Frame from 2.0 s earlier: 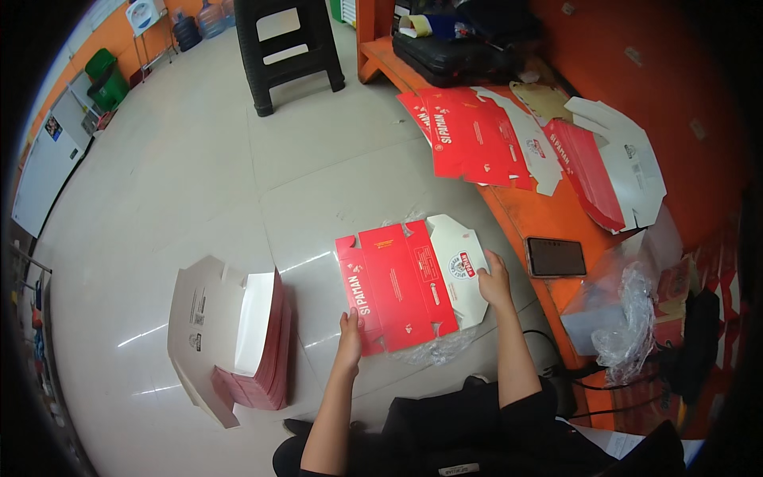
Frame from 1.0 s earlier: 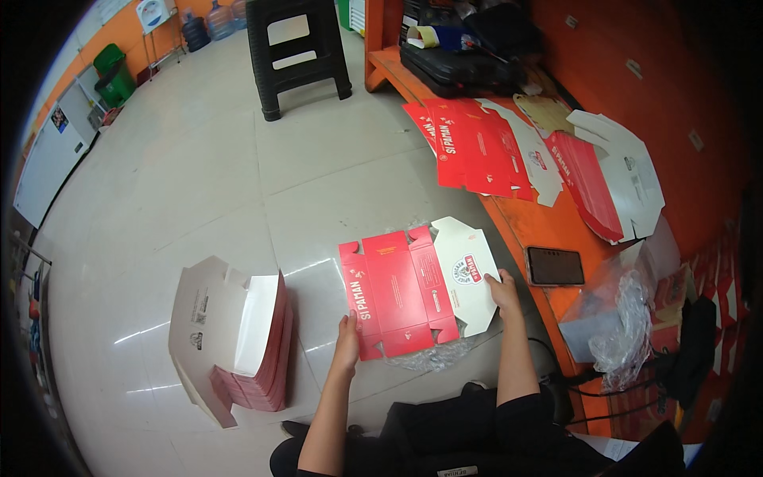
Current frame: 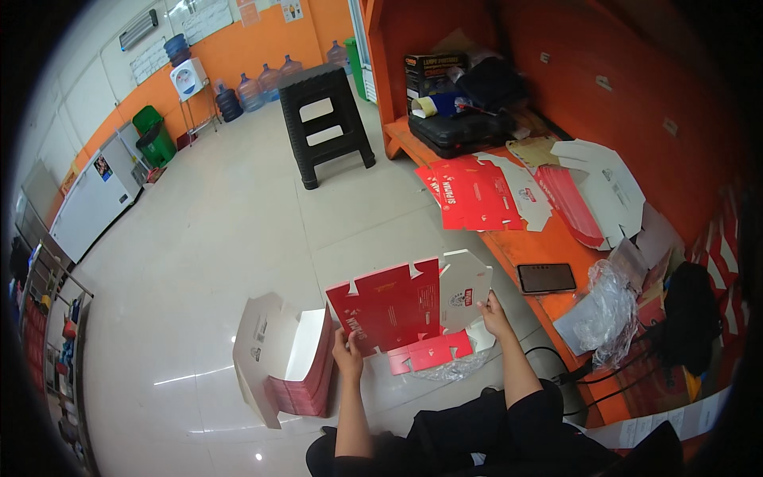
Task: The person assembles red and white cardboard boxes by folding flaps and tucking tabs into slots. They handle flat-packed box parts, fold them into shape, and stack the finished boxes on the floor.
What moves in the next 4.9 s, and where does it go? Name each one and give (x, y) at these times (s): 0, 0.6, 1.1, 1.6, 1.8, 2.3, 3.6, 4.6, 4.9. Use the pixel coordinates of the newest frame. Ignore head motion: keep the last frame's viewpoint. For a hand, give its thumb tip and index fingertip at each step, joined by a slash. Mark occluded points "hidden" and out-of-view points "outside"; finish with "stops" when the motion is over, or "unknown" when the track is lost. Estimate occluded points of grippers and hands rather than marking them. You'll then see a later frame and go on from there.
right hand: (476, 304)/(478, 291) (440, 280)/(454, 242) (415, 277)/(417, 270) (424, 276)/(426, 274) (425, 272)/(426, 268) (432, 261)/(436, 259) (419, 287)/(421, 284) (444, 290)/(441, 279) (455, 312)/(453, 309)

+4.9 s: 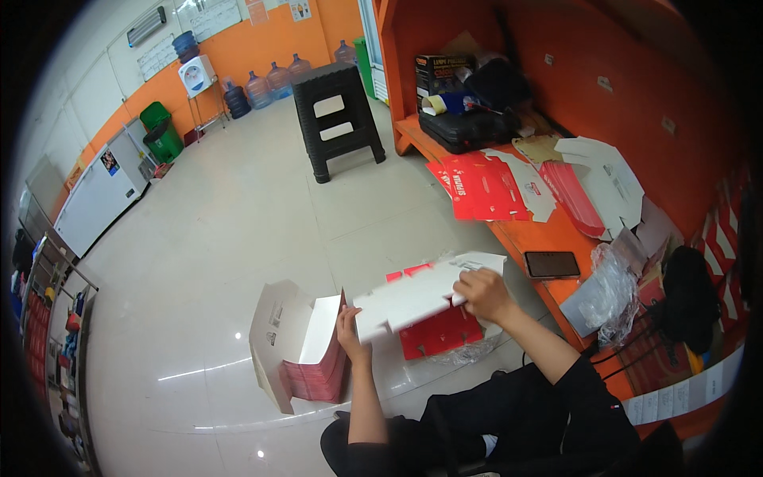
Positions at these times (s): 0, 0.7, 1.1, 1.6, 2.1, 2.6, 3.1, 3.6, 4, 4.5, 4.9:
stack of flat red and white box blanks: (427, 293) (430, 318) (426, 321) (424, 322) (427, 320) stops
left hand: (360, 320)/(358, 310) (435, 382)/(424, 356) (429, 381)/(422, 358) (427, 373)/(421, 358) (430, 378)/(422, 360) (424, 365)/(419, 358) (418, 357)/(414, 351) (418, 355)/(415, 352) (419, 355)/(415, 353) (420, 355)/(415, 351) (418, 366)/(412, 352)
right hand: (467, 294)/(464, 291) (456, 348)/(455, 344) (454, 346)/(453, 335) (448, 348)/(450, 341) (443, 361)/(437, 352) (436, 357)/(436, 354) stops

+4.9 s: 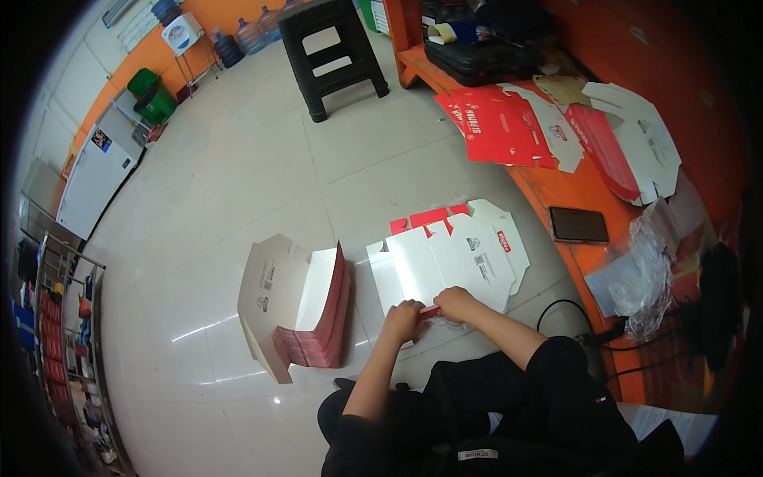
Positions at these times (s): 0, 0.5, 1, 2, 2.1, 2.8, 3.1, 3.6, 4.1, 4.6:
stack of flat red and white box blanks: (438, 271) (439, 271) (438, 270) (453, 287) (454, 290) (436, 279) (418, 283) (426, 282) (436, 284) (434, 276)
left hand: (425, 326)/(420, 310) (413, 342)/(399, 314) (393, 316)/(374, 299) (416, 324)/(418, 322) (425, 330)/(425, 328) (399, 302)/(397, 295) (412, 307)/(407, 305) (421, 314)/(423, 314) (425, 333)/(410, 335) (468, 338)/(452, 306)
right hand: (439, 313)/(442, 308) (444, 314)/(441, 311) (440, 319)/(433, 307) (473, 308)/(472, 304) (477, 306)/(472, 300) (474, 245)/(471, 230) (445, 315)/(444, 269) (483, 312)/(480, 305) (487, 306)/(487, 306) (492, 303)/(493, 294)

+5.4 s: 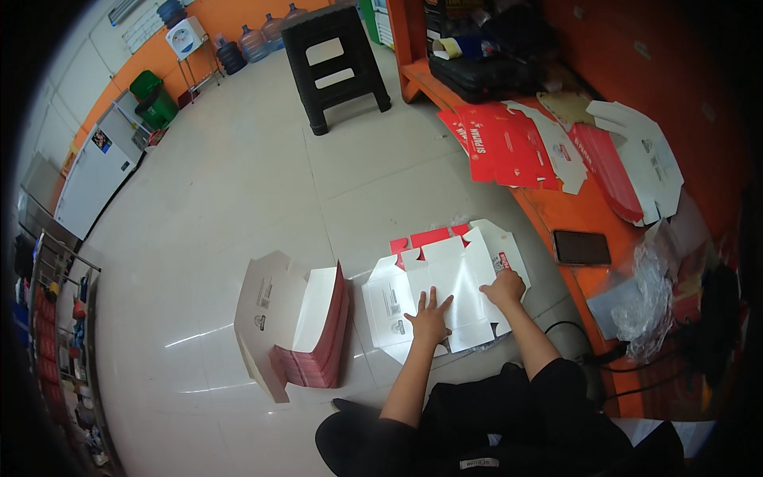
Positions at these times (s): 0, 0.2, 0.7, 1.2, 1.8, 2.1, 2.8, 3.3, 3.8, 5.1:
stack of flat red and white box blanks: (435, 298) (434, 298) (430, 299) (431, 302) (408, 301) (400, 306) (433, 294) (433, 291) (429, 290) (426, 290)
left hand: (447, 335)/(452, 297) (448, 336)/(454, 296) (446, 337)/(451, 298) (429, 326)/(426, 288) (423, 318)/(420, 306) (420, 319)/(410, 300) (464, 347)/(453, 318) (460, 344)/(455, 317) (456, 339)/(451, 318) (440, 319)/(437, 315)
right hand: (486, 290)/(498, 284) (483, 288)/(485, 285) (478, 291)/(479, 291) (481, 287)/(480, 274) (410, 304)/(414, 296) (399, 308)/(401, 300) (500, 335)/(487, 308) (492, 319)/(492, 313) (486, 310)/(487, 298) (460, 317)/(462, 307)

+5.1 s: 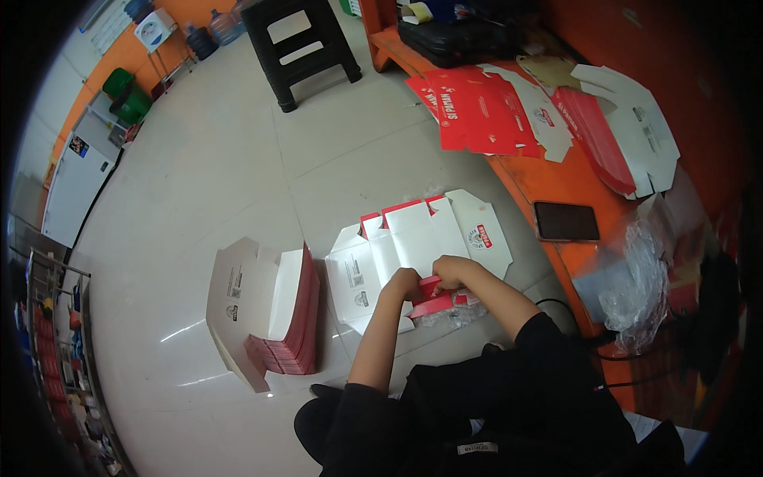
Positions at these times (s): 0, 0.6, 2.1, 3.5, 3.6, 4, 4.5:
red and white cardboard box: hidden (402, 258) (409, 255) (382, 285) (381, 291) (372, 244) (291, 229)
left hand: (417, 296)/(415, 291) (405, 311)/(399, 304) (416, 298)/(417, 293) (421, 294)/(421, 284) (417, 292)/(421, 288) (337, 264)/(383, 251) (277, 281)/(305, 243)
right hand: (438, 294)/(440, 283) (442, 293)/(439, 289) (471, 274)/(474, 275) (434, 285)/(424, 279) (428, 288)/(417, 279) (391, 382)/(350, 431) (390, 294)/(380, 295)

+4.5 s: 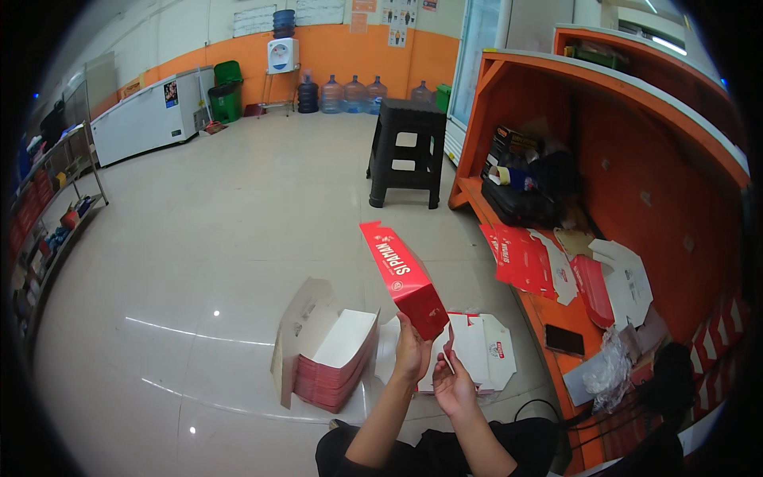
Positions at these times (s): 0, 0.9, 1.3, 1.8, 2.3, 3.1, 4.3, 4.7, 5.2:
red and white cardboard box: (408, 286) (447, 294) (374, 290) (333, 335) (333, 327) stops
left hand: (395, 312)/(420, 297) (444, 328)/(440, 324) (414, 356)/(422, 352) (453, 388)/(442, 374) (436, 395)/(435, 389) (386, 341)/(360, 322) (442, 400)/(440, 389) (443, 398)/(442, 389) (442, 388)/(441, 385)
right hand: (455, 352)/(447, 351) (460, 330)/(467, 326) (366, 302)/(363, 292) (311, 367)/(319, 359) (463, 388)/(464, 369) (469, 398)/(470, 370) (549, 341)/(559, 352) (546, 343)/(558, 358) (497, 351)/(504, 339)

